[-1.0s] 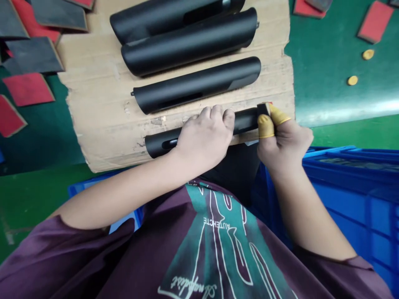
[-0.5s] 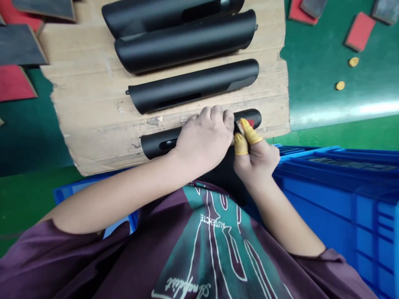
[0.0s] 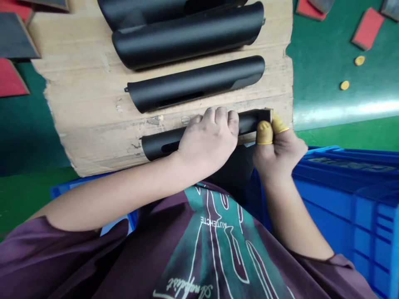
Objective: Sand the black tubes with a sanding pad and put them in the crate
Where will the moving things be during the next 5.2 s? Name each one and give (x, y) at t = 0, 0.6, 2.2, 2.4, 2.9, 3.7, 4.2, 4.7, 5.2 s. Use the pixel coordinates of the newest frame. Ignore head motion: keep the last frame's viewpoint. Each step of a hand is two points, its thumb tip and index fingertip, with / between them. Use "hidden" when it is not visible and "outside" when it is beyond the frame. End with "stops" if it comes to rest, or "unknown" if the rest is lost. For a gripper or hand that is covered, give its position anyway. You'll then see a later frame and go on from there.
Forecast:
red and grey sanding pad: (266, 116) (265, 115) (323, 76) (300, 81) (251, 125) (261, 105) (265, 103) (318, 90) (297, 94)
black slotted tube: (204, 134) (194, 136) (183, 130) (181, 132) (181, 134) (190, 133) (199, 132) (188, 132) (188, 119)
left hand: (225, 131)/(230, 115) (229, 135)/(232, 116) (233, 131)/(229, 109) (235, 132)/(232, 108) (232, 133)/(227, 107) (227, 132)/(226, 111) (227, 132)/(228, 113) (224, 133)/(226, 110) (229, 116)/(233, 90)
right hand: (254, 132)/(254, 117) (253, 133)/(248, 117) (318, 79)/(313, 62) (296, 86)/(296, 68) (247, 134)/(239, 124) (252, 123)/(245, 105) (250, 124)/(245, 109) (301, 100)/(304, 72) (292, 100)/(301, 76)

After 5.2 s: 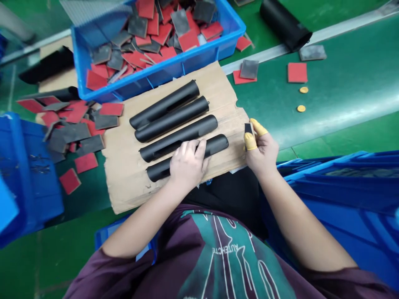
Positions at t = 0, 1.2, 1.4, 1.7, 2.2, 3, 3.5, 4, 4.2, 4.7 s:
red and grey sanding pad: (249, 131) (227, 142) (202, 146) (201, 145) (198, 142) (196, 149) (198, 149) (199, 148) (200, 146) (234, 139)
black slotted tube: (188, 159) (175, 121) (179, 140) stops
black slotted tube: (285, 23) (285, 23) (285, 23) (290, 13) (241, 67) (92, 231) (145, 205) (139, 176) (141, 182) (176, 165)
left hand: (206, 155)/(203, 139) (229, 71)/(224, 74) (292, 46)/(277, 52) (310, 37)/(298, 26) unknown
right hand: (245, 137)/(248, 119) (218, 148)/(215, 132) (197, 156)/(194, 136) (200, 155)/(196, 147) (198, 153)/(192, 132) (192, 157)/(193, 134) (191, 157)/(195, 132) (193, 156)/(195, 132) (193, 156)/(196, 132) (228, 136)/(222, 125)

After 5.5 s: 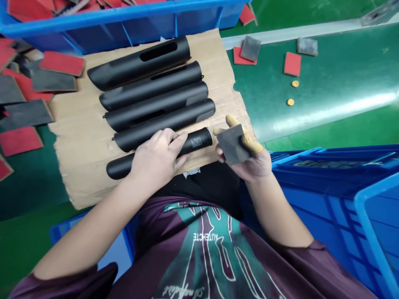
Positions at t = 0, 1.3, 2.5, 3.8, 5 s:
red and grey sanding pad: (233, 145) (219, 151) (219, 144) (215, 134) (216, 141)
black slotted tube: (160, 154) (172, 154) (171, 152) (170, 148) (177, 145)
left hand: (184, 152)/(184, 135) (192, 154)/(194, 136) (190, 151)/(194, 137) (190, 148)/(193, 132) (193, 149)/(194, 133)
right hand: (245, 134)/(221, 116) (221, 154)/(214, 140) (220, 153)/(216, 135) (217, 147)/(214, 131) (217, 149)/(213, 135)

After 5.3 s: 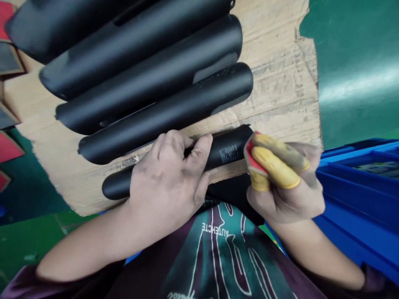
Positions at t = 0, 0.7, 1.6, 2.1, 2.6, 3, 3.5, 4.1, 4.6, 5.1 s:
red and grey sanding pad: (254, 154) (246, 156) (293, 173) (250, 168) (217, 177) (231, 162) (212, 178) (213, 177) (233, 163) (223, 167)
left hand: (204, 169)/(206, 139) (207, 167)/(207, 139) (209, 166)/(206, 137) (206, 169)/(202, 138) (198, 170)/(204, 136) stops
right hand: (249, 178)/(257, 163) (249, 174)/(252, 156) (269, 185)/(310, 177) (236, 179)/(238, 164) (229, 184)/(219, 179) (228, 180)/(218, 172) (227, 183)/(217, 172) (225, 184)/(219, 171) (229, 177)/(221, 162) (224, 182)/(211, 168)

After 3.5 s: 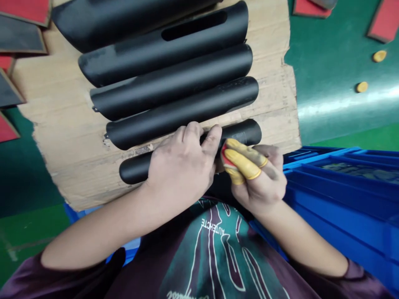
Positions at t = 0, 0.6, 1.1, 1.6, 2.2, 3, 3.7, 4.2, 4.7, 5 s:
red and grey sanding pad: (227, 158) (227, 158) (246, 142) (238, 146) (249, 136) (242, 138) (246, 140) (222, 165) (224, 156) (230, 155)
right hand: (239, 162)/(234, 150) (236, 164)/(234, 151) (240, 157)/(238, 140) (237, 161)/(230, 145) (240, 156)/(236, 142) (240, 158)/(235, 142) (237, 159)/(235, 145) (232, 167)/(230, 152) (241, 158)/(239, 149) (242, 159)/(237, 149)

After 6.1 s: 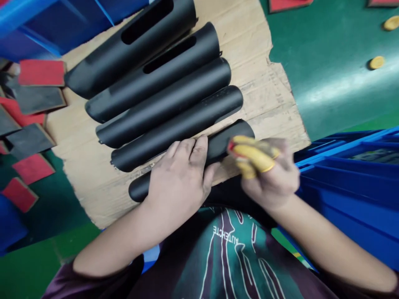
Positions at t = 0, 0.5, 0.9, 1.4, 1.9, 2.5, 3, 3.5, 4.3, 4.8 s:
red and grey sanding pad: (233, 148) (225, 155) (218, 155) (243, 140) (241, 135) (224, 148) (245, 135) (312, 138) (268, 173) (259, 171)
black slotted tube: (191, 160) (192, 160) (191, 163) (191, 162) (192, 160) (195, 162) (194, 159) (192, 167) (173, 209) (181, 190)
left hand: (209, 164)/(204, 139) (210, 163)/(203, 138) (208, 163)/(202, 138) (211, 163)/(202, 139) (210, 163)/(203, 139) (205, 161)/(201, 141) (211, 163)/(201, 138) (201, 170)/(206, 142) (185, 225)/(165, 199) (180, 206)/(166, 193)
right hand: (233, 164)/(228, 154) (232, 165)/(226, 155) (229, 161)/(224, 151) (239, 158)/(231, 148) (231, 162)/(221, 152) (229, 162)/(221, 148) (238, 156)/(232, 145) (320, 140)/(304, 119) (239, 185)/(257, 150) (233, 193)/(240, 152)

